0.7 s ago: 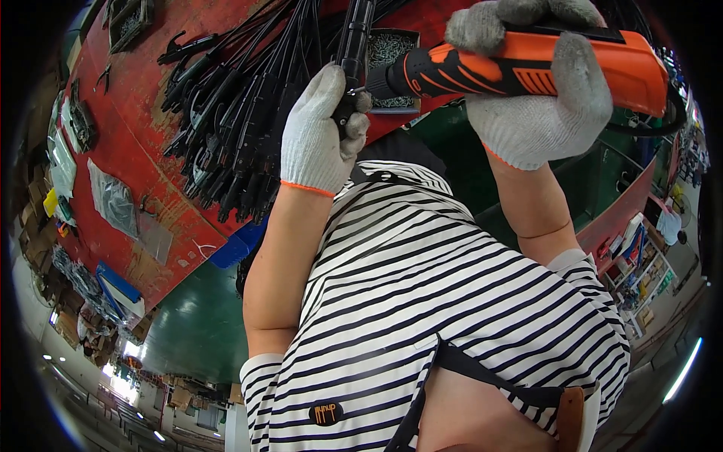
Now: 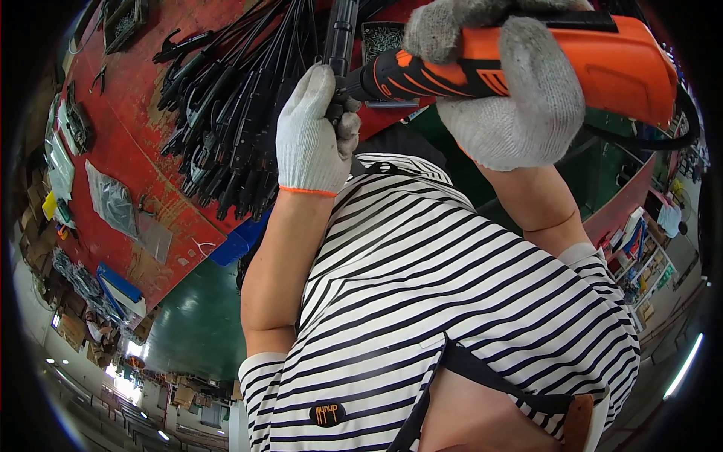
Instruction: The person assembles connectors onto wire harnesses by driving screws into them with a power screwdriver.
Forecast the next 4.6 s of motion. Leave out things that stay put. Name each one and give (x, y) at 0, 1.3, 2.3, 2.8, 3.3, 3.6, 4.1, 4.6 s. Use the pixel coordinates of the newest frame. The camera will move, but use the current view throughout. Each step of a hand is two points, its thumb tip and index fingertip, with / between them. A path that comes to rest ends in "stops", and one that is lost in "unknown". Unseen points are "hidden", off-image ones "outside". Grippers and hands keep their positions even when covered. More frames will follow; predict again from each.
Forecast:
orange and black power screwdriver: (508, 68) (317, 53) (331, 27) (462, 47) (453, 40) (442, 29) (438, 23) (398, 23)
black clamp connector with cable: (338, 56) (230, 79) (212, 68) hidden hidden hidden hidden hidden
left hand: (320, 69)/(336, 74) (208, 127)/(208, 104) (195, 114)/(188, 109) (160, 144)/(162, 141) (211, 229)/(211, 225) (270, 232)/(267, 227) (348, 178)/(336, 171) (330, 164)/(316, 161)
right hand: (642, 109)/outside (295, 35)/(286, 15) (321, 9)/outside (464, 13)/(462, 22) (451, 12)/(461, 19) (439, 3)/(444, 8) outside/(439, 7) (386, 21)/(403, 7)

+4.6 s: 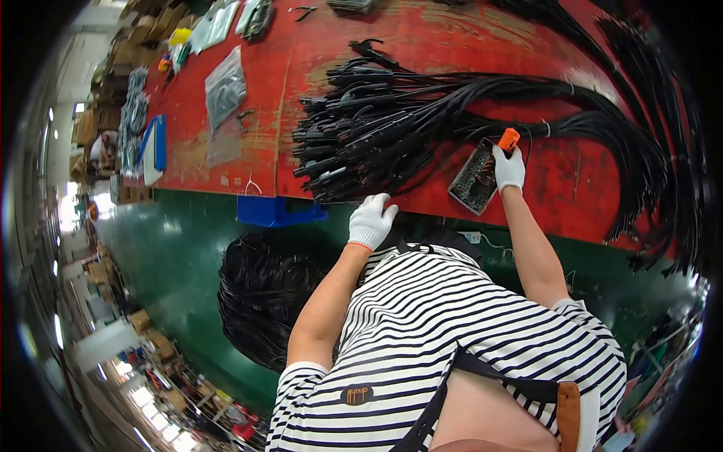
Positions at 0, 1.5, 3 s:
bundle of black cables with clamp connectors: (401, 119) (383, 96) (282, 146)
left hand: (394, 208)/(386, 200) (316, 155)/(330, 163) (264, 296)/(270, 297)
right hand: (495, 147)/(512, 146) (402, 143)/(397, 146) (236, 201)/(242, 193)

